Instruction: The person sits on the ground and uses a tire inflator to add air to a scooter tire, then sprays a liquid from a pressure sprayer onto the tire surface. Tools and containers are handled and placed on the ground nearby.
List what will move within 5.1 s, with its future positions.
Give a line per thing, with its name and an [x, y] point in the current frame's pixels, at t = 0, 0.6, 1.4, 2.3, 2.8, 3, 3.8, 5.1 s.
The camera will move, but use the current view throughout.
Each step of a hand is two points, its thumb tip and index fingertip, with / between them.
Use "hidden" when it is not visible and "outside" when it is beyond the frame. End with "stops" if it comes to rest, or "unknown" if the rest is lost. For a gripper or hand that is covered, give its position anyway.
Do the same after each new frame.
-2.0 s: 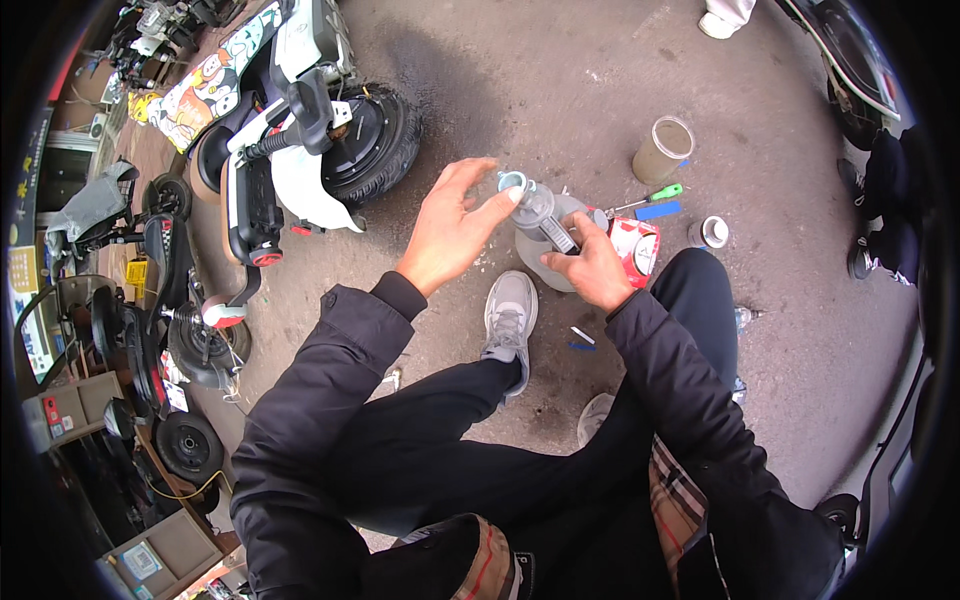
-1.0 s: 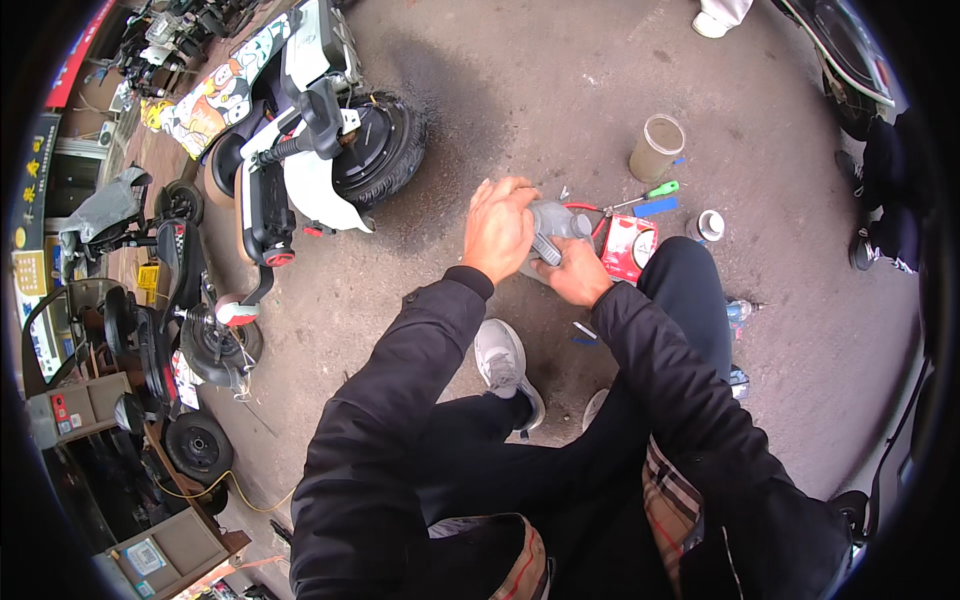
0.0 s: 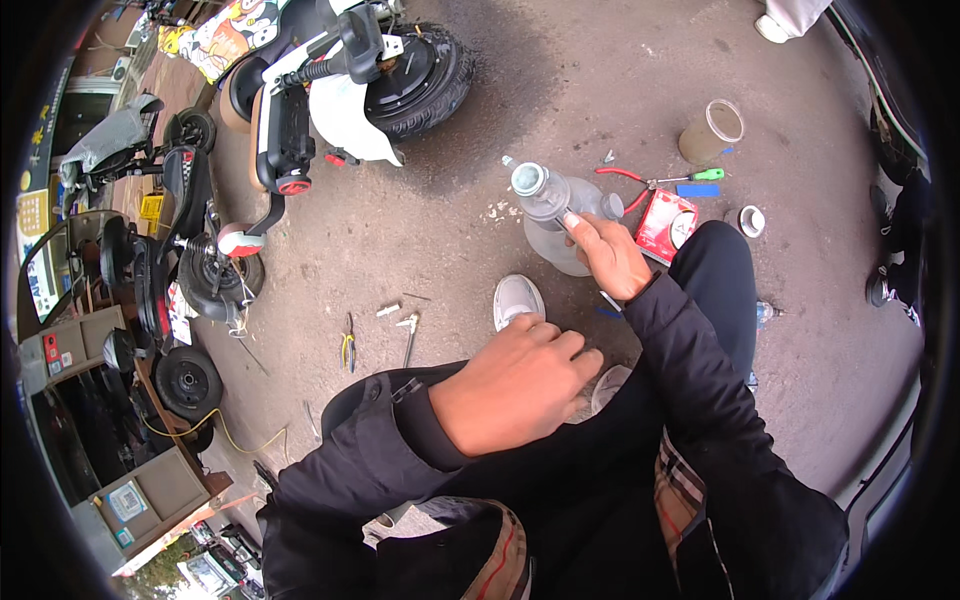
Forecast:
translucent gray pressure sprayer: [561, 214] [550, 216] [549, 219] [549, 220] [551, 217] [549, 218] [575, 180] [570, 208]
left hand: [578, 402]/[588, 364] [546, 386]/[544, 351] [539, 384]/[551, 340] [541, 383]/[547, 343] [537, 384]/[550, 337] [535, 385]/[549, 338] [515, 335]/[516, 306] [380, 95]/[377, 77]
right hand: [571, 219]/[578, 248] [564, 208]/[564, 235] [552, 220]/[568, 247] [559, 217]/[562, 246] [558, 217]/[566, 246] [557, 218]/[565, 245] [570, 203]/[577, 196] [574, 219]/[588, 236]

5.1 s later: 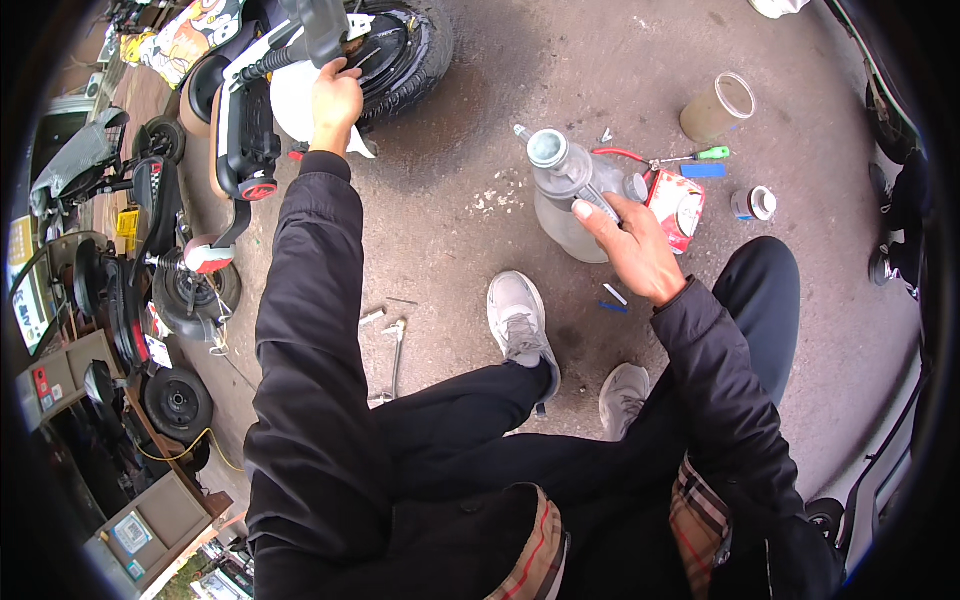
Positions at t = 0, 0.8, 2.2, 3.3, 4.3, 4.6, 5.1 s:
translucent gray pressure sprayer: [574, 195] [592, 182] [596, 189] stops
left hand: [346, 81]/[344, 61] [343, 61]/[329, 51] [354, 85]/[351, 68] [385, 78]/[375, 68] [362, 87]/[357, 73] [383, 83]/[384, 69] [383, 87]/[378, 80]
right hand: [582, 208]/[594, 226] [612, 170]/[607, 202] [608, 176]/[616, 208] [606, 220]/[609, 218] [610, 214]/[615, 214] [607, 221]/[612, 219] [608, 226]/[615, 225]

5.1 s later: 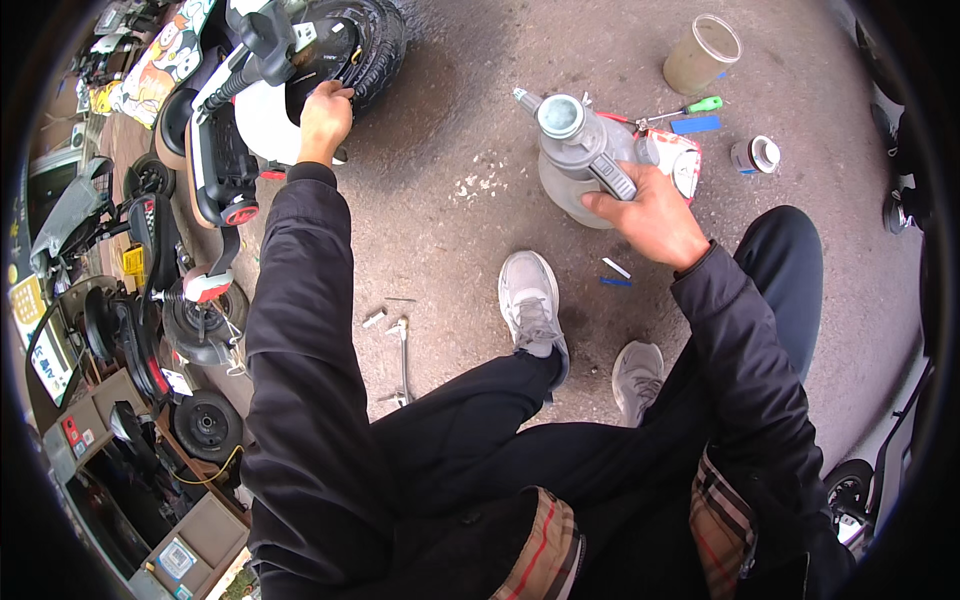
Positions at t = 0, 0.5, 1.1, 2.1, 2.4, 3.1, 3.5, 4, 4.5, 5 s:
translucent gray pressure sprayer: [581, 163] [577, 171] [574, 199] [576, 163] [577, 172] [562, 174] [588, 181] stops
left hand: [344, 90]/[339, 83] [260, 84]/[264, 77] [273, 79]/[280, 73] [283, 88]/[288, 83] [285, 83]/[290, 79] [283, 83]/[290, 78] [287, 80]/[292, 78] [290, 85]/[296, 81] [294, 84]/[297, 81] [304, 77]/[305, 72]
right hand: [591, 201]/[601, 197] [580, 198]/[596, 200] [596, 203]/[601, 236] [595, 170]/[602, 209] [595, 178]/[604, 212] [588, 179]/[594, 210] [598, 177]/[607, 209] [584, 220]/[592, 207] stops

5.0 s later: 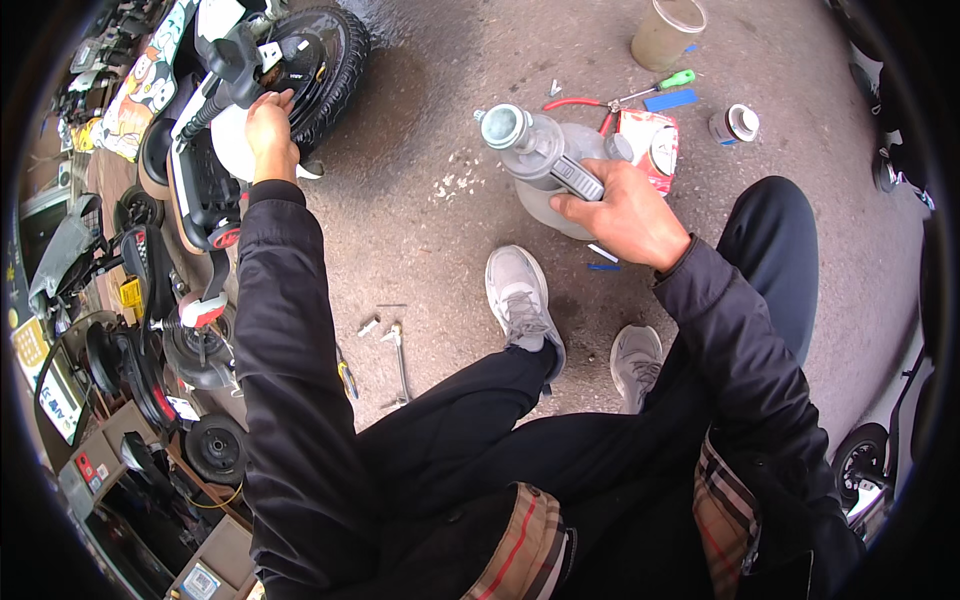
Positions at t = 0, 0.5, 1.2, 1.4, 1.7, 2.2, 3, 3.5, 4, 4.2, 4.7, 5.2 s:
translucent gray pressure sprayer: [552, 169] [555, 164] [552, 162] [552, 163] [550, 169] [553, 167] [552, 170] [556, 175] [541, 202] [538, 204] [550, 177] [554, 172]
left hand: [274, 96]/[275, 91] [305, 78]/[303, 73] [327, 89]/[315, 84] [312, 104]/[298, 101] [274, 97]/[276, 105] [278, 84]/[281, 90] [312, 86]/[304, 94] [282, 90]/[281, 100] [265, 88]/[265, 93] [264, 89]/[265, 94] stops
right hand: [560, 204]/[569, 195] [563, 198]/[573, 192] [560, 195]/[567, 188] [565, 194]/[573, 187] [564, 198]/[576, 193] [566, 199]/[576, 193] [563, 205]/[571, 198] [560, 214]/[574, 206] [557, 216]/[576, 239] [565, 205]/[577, 241] [563, 192]/[576, 218] [564, 169]/[577, 208]

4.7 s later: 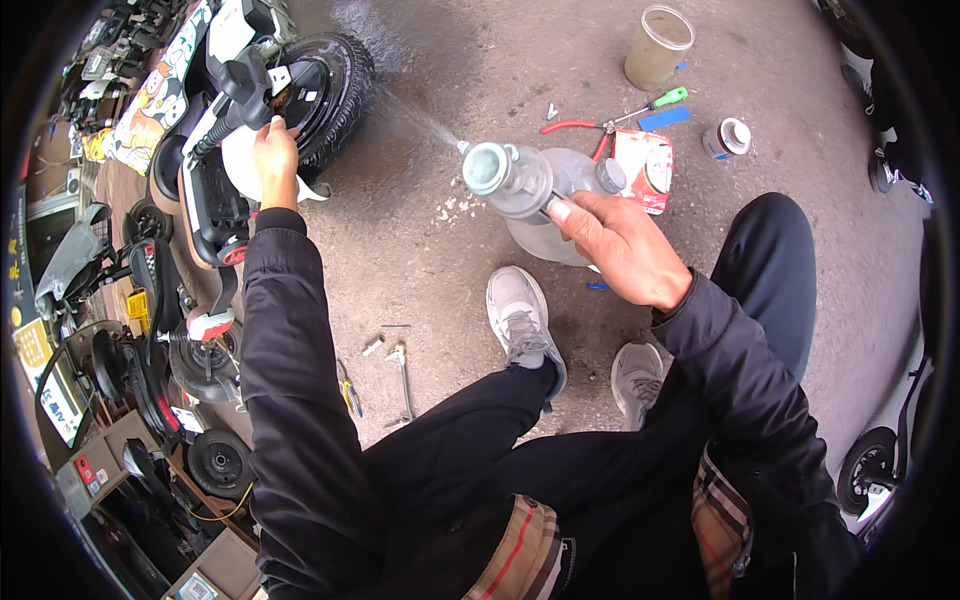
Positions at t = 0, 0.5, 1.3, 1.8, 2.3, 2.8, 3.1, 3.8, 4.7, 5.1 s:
left hand: [276, 117]/[275, 123] [278, 118]/[277, 123] [337, 103]/[335, 95] [310, 136]/[310, 128] [311, 118]/[311, 106] [315, 112]/[324, 107] [314, 112]/[324, 108] [308, 108]/[314, 95] [316, 107]/[322, 97] [327, 113]/[329, 108]
right hand: [555, 211]/[570, 237] [555, 190]/[570, 227] [556, 220]/[566, 212] [559, 223]/[567, 215] [558, 231]/[565, 224] stops

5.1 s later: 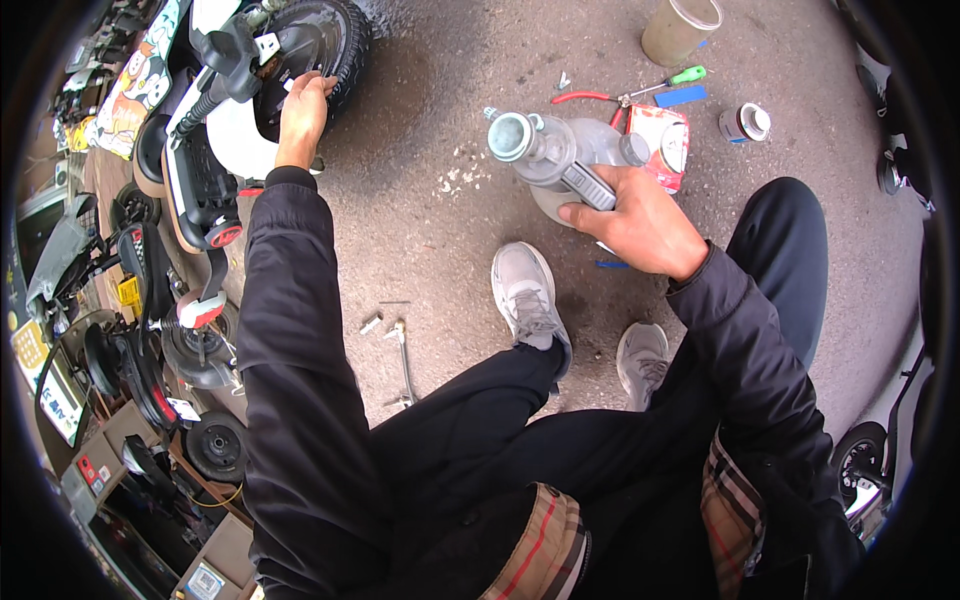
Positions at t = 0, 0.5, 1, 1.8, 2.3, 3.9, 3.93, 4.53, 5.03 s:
translucent gray pressure sprayer: [564, 167] [568, 166] [570, 168] [568, 170] [573, 168] [577, 164] [577, 164] [576, 167] [583, 173]
left hand: [320, 80]/[322, 75] [297, 97]/[293, 97] [315, 94]/[304, 86] [318, 86]/[309, 81] [301, 107]/[295, 107] [310, 95]/[300, 93] [307, 96]/[297, 96] [321, 94]/[314, 84] [296, 105]/[291, 98]

